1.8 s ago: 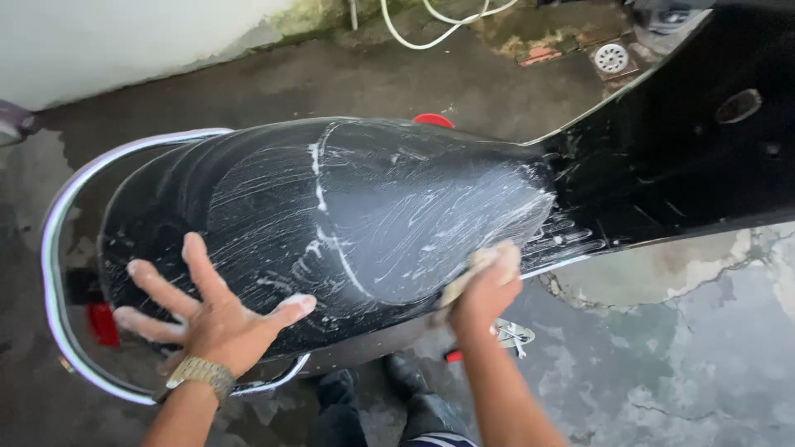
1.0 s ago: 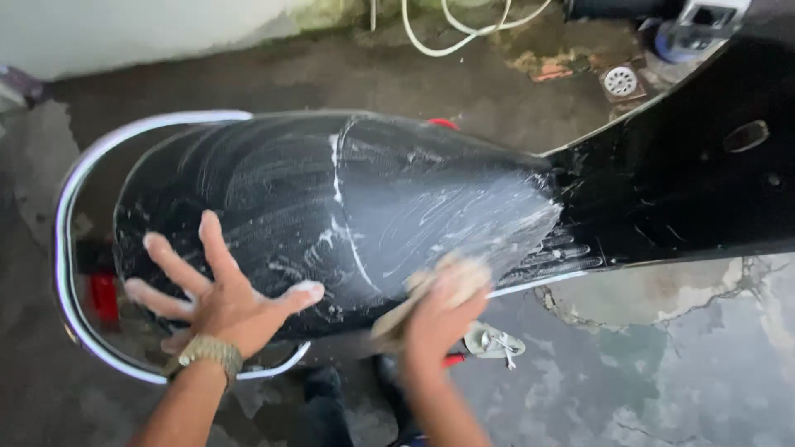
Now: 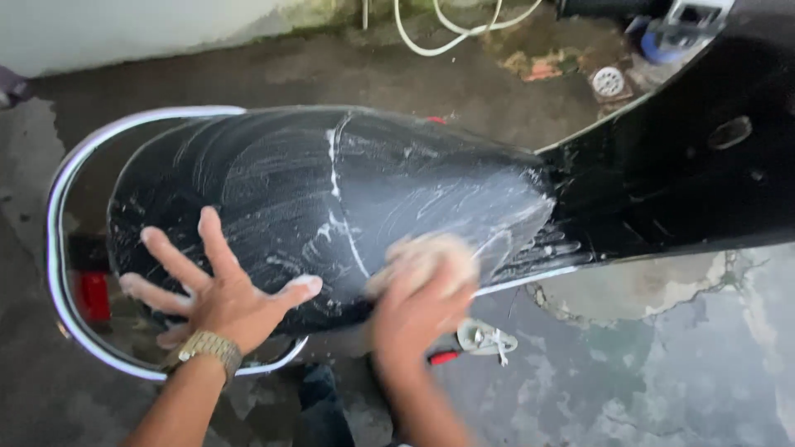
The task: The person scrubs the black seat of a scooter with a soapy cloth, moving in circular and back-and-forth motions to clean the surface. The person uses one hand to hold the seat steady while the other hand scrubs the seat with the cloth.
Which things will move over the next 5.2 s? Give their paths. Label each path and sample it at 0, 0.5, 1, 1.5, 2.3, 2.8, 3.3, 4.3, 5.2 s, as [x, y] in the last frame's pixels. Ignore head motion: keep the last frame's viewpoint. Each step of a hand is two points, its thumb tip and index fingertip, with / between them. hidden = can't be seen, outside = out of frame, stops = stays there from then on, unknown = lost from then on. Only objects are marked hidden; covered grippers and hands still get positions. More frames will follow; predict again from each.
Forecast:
beige soapy cloth: [420, 261] [426, 210] [412, 223] [471, 170] [425, 147] [387, 207] [506, 186] [485, 186] [483, 256]
left hand: [326, 276]/[212, 209] [322, 272]/[213, 207] [321, 263]/[212, 199] [311, 262]/[199, 196] [318, 285]/[216, 215] [316, 282]/[209, 209] [321, 279]/[210, 211] [318, 267]/[199, 201] [320, 281]/[205, 211]
right hand: [462, 230]/[500, 229] [408, 223]/[427, 197] [416, 197]/[436, 168] [426, 190]/[441, 159] [406, 149]/[414, 117] [391, 219]/[392, 174] [472, 195]/[502, 179] [551, 178]/[565, 182] [513, 248]/[496, 254]

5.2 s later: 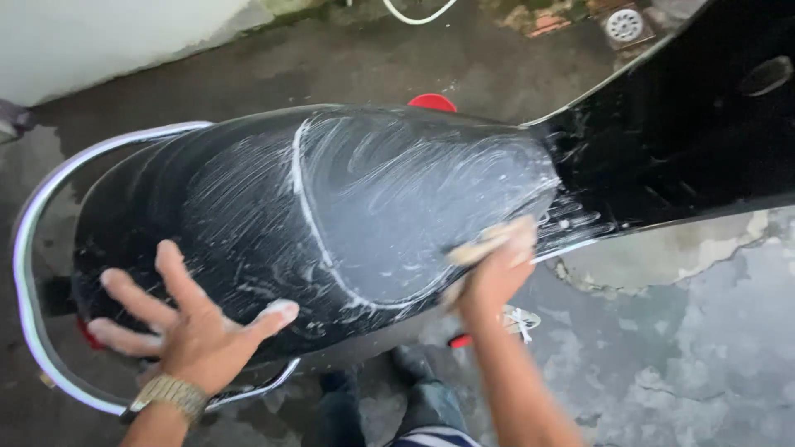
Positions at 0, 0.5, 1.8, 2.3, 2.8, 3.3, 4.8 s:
beige soapy cloth: [482, 251] [421, 299] [281, 298] [272, 342] [178, 331] [217, 374] [161, 317]
left hand: [298, 308]/[168, 247] [299, 311]/[168, 251] [222, 277]/[174, 244] [126, 342]/[55, 313] [69, 327]/[146, 322] [78, 333]/[143, 326] [229, 312]/[203, 276]
right hand: [513, 241]/[496, 247] [493, 260]/[483, 270] [263, 362]/[252, 323] [279, 388]/[243, 389] [218, 392]/[170, 374] [238, 404]/[198, 410] [295, 249]/[383, 199]

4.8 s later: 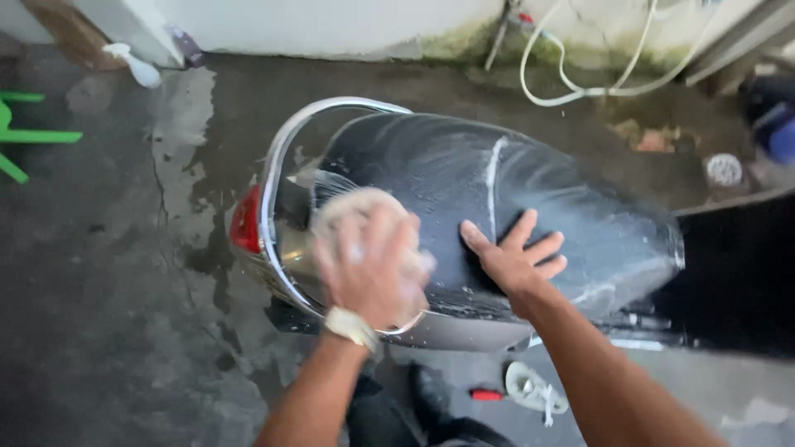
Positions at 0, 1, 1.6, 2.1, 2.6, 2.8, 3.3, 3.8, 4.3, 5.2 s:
beige soapy cloth: [363, 230] [454, 154] [372, 232] [386, 201] [383, 206] [411, 218] [386, 164] [414, 207] [459, 244] [592, 262]
left hand: [413, 246]/[403, 213] [499, 155]/[501, 134] [385, 207]/[381, 163] [404, 189]/[398, 156] [403, 189]/[410, 157] [440, 213]/[432, 185] [406, 177]/[407, 138] [461, 199]/[461, 170] [422, 188]/[383, 148] unknown
right hand: [457, 225]/[529, 216] [453, 252]/[537, 208] [430, 251]/[525, 210] [437, 257]/[532, 209] [432, 259]/[528, 212] [434, 267]/[527, 212] [438, 258]/[533, 206] [451, 278]/[526, 209] [451, 300]/[455, 231] [477, 299]/[486, 247]

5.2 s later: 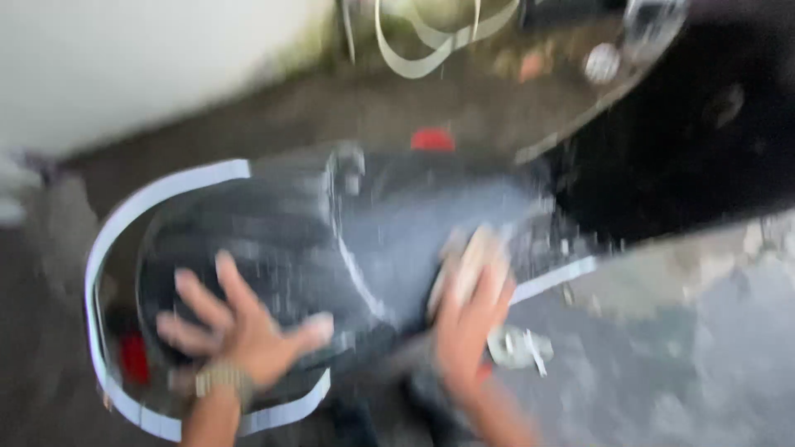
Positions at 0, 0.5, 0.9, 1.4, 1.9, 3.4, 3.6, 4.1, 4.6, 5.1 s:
beige soapy cloth: [462, 263] [487, 259] hidden hidden hidden hidden hidden hidden hidden hidden
right hand: [368, 351]/[360, 294] [394, 313]/[392, 263] unknown

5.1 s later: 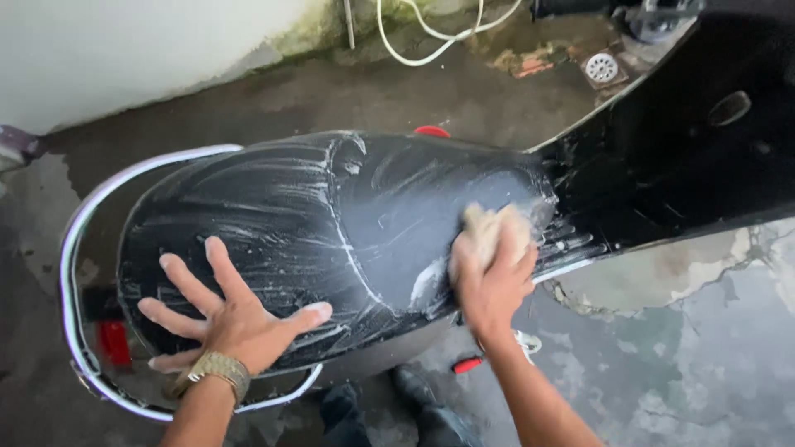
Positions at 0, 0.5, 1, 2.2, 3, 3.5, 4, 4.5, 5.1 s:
beige soapy cloth: hidden hidden hidden hidden [478, 211] [519, 237] [508, 248] [515, 221] [480, 197]
left hand: [320, 290]/[222, 236] [321, 298]/[220, 241] [321, 302]/[216, 244] [327, 305]/[216, 241] unknown

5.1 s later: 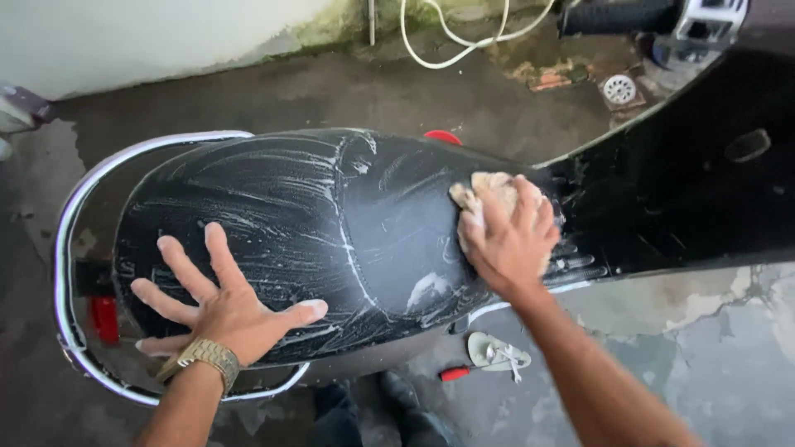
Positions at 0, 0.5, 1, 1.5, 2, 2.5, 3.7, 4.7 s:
beige soapy cloth: [492, 205] [475, 197] [487, 188] [481, 200] [430, 239] [418, 226] [425, 190] [479, 175]
right hand: [492, 201]/[507, 179] [472, 181]/[486, 165] [455, 190]/[462, 177] [450, 209]/[465, 189] [408, 254]/[406, 223] [393, 230]/[393, 203] [400, 196]/[412, 169] [454, 169]/[471, 156]

